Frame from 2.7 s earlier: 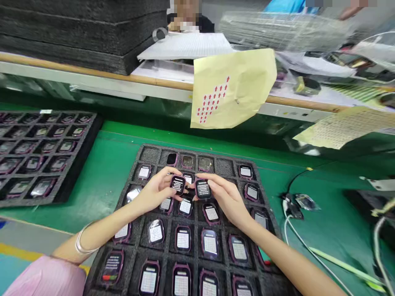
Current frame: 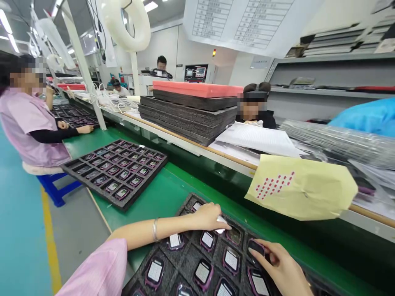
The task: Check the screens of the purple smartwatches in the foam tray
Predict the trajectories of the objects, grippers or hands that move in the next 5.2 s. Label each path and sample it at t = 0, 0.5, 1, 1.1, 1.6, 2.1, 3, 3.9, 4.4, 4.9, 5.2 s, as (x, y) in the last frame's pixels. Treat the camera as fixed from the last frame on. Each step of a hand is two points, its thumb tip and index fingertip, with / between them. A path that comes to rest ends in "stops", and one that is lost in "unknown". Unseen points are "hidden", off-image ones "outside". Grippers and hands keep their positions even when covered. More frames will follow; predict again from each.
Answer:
purple smartwatch: (220, 224) (222, 227) (220, 217) (220, 216) (220, 227) (221, 237) (214, 247) (214, 243) (216, 243) (216, 241) (213, 238)
purple smartwatch: (258, 249) (271, 257) (267, 257) (265, 257) (272, 262) (254, 259) (251, 266) (253, 270) stops
left hand: (232, 231)/(222, 220) (232, 243)/(229, 230) unknown
right hand: (252, 246)/(254, 243) (264, 247)/(261, 240) (260, 255)/(257, 247) (260, 255)/(258, 250) (267, 251)/(257, 245) (266, 260)/(252, 239) (257, 267)/(245, 246) (261, 265)/(248, 248) stops

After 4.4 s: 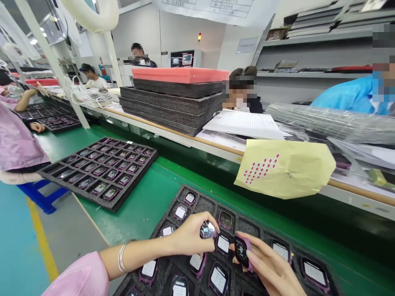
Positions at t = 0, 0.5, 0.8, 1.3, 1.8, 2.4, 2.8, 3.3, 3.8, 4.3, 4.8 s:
purple smartwatch: (242, 251) (245, 249) (242, 251) (239, 249) (238, 256) (241, 259) (249, 227) (235, 225) (240, 228) (245, 232) (251, 236)
purple smartwatch: (225, 220) (225, 220) (225, 220) (225, 220) (225, 220) (225, 220) (225, 220) (225, 220) (229, 224) (241, 243) (238, 250)
left hand: (210, 245)/(217, 232) (210, 244)/(216, 233) (210, 242)/(213, 228) (212, 240)/(221, 224) (207, 243)/(219, 226) (209, 246)/(220, 228) (210, 245)/(218, 226) (214, 250)/(220, 227) (213, 240)/(215, 224) (214, 245)/(217, 220) (212, 243)/(218, 228)
right hand: (248, 245)/(237, 231) (250, 247)/(240, 232) (249, 248)/(237, 233) (238, 265)/(232, 227) (239, 262)/(234, 230) (239, 266)/(234, 233) (242, 235)/(243, 216) (232, 228)/(228, 222) (229, 219)/(225, 217) (253, 240)/(239, 221) (245, 250)/(232, 229)

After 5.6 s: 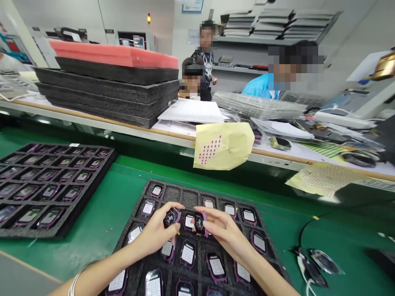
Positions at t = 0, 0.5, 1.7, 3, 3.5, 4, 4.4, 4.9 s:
purple smartwatch: (171, 218) (171, 218) (172, 215) (169, 214) (171, 208) (170, 214) (167, 217) (168, 217)
left hand: (178, 223)/(183, 208) (178, 224)/(181, 208) (178, 214)/(179, 203) (175, 218)/(177, 204) (177, 216)/(178, 204) (175, 221)/(178, 210) (175, 222)/(177, 214) (174, 225)/(178, 216)

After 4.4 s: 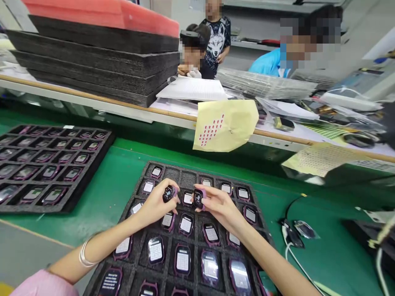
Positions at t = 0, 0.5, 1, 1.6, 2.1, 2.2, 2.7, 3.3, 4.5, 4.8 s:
purple smartwatch: (169, 194) (170, 194) (171, 194) (169, 193) (174, 189) (175, 189) (174, 191) (173, 191) (171, 196) (170, 195)
left hand: (176, 198)/(179, 191) (176, 200)/(179, 193) (181, 198)/(180, 193) (178, 197)/(180, 191) (179, 189)/(180, 177) (178, 191)/(181, 179) (174, 197)/(181, 181) (179, 201)/(180, 183) (176, 198)/(177, 192) (175, 197)/(178, 190)
right hand: (202, 200)/(195, 185) (204, 201)/(197, 187) (204, 203)/(195, 188) (204, 204)/(197, 188) (205, 194)/(195, 182) (204, 193)/(194, 181) (199, 196)/(192, 181) (193, 207)/(192, 182) (202, 214)/(198, 183) (196, 204)/(194, 180)

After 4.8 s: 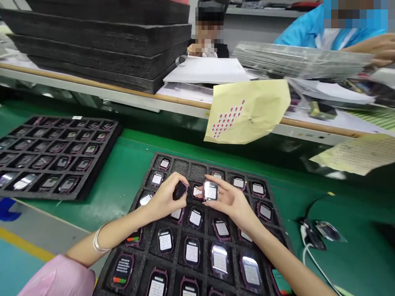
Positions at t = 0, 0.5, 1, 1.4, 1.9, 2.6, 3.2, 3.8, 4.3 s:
purple smartwatch: (180, 191) (177, 188) (175, 185) (176, 188) (174, 186) (180, 186) (182, 188) (181, 180) (188, 186)
purple smartwatch: (210, 191) (209, 190) (209, 190) (209, 191) (207, 191) (209, 190) (209, 190) (206, 178) (201, 173)
left hand: (184, 193)/(188, 186) (181, 193)/(186, 186) (182, 190)/(183, 183) (180, 192)/(184, 185) (180, 191)/(183, 184) (185, 186)/(190, 178) (190, 201)/(189, 180) (188, 191)/(183, 166) (195, 198)/(191, 178)
right hand: (208, 202)/(206, 176) (207, 202)/(204, 176) (207, 201)/(204, 176) (206, 202)/(203, 177) (205, 203)/(203, 177) (209, 195)/(205, 175) (208, 196)/(205, 175) (201, 186)/(201, 168) (198, 181)/(189, 177)

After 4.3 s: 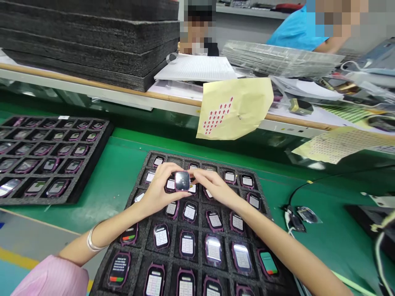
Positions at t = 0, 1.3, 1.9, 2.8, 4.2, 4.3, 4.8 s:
purple smartwatch: (158, 162) (157, 155) (177, 182) (176, 180) (176, 178) (177, 178) (178, 181)
purple smartwatch: (182, 181) (211, 191) (210, 187) (210, 188) (203, 189) (204, 189) (204, 186)
left hand: (189, 192)/(184, 173) (159, 160)/(158, 154) (184, 191)/(188, 179) (186, 187)/(182, 177) (180, 190)/(182, 171) stops
right hand: (191, 176)/(182, 172) (220, 194)/(206, 177) (214, 190)/(205, 174) (215, 190)/(205, 176) (197, 199)/(198, 172) (198, 199)/(198, 173) (205, 192)/(200, 172)

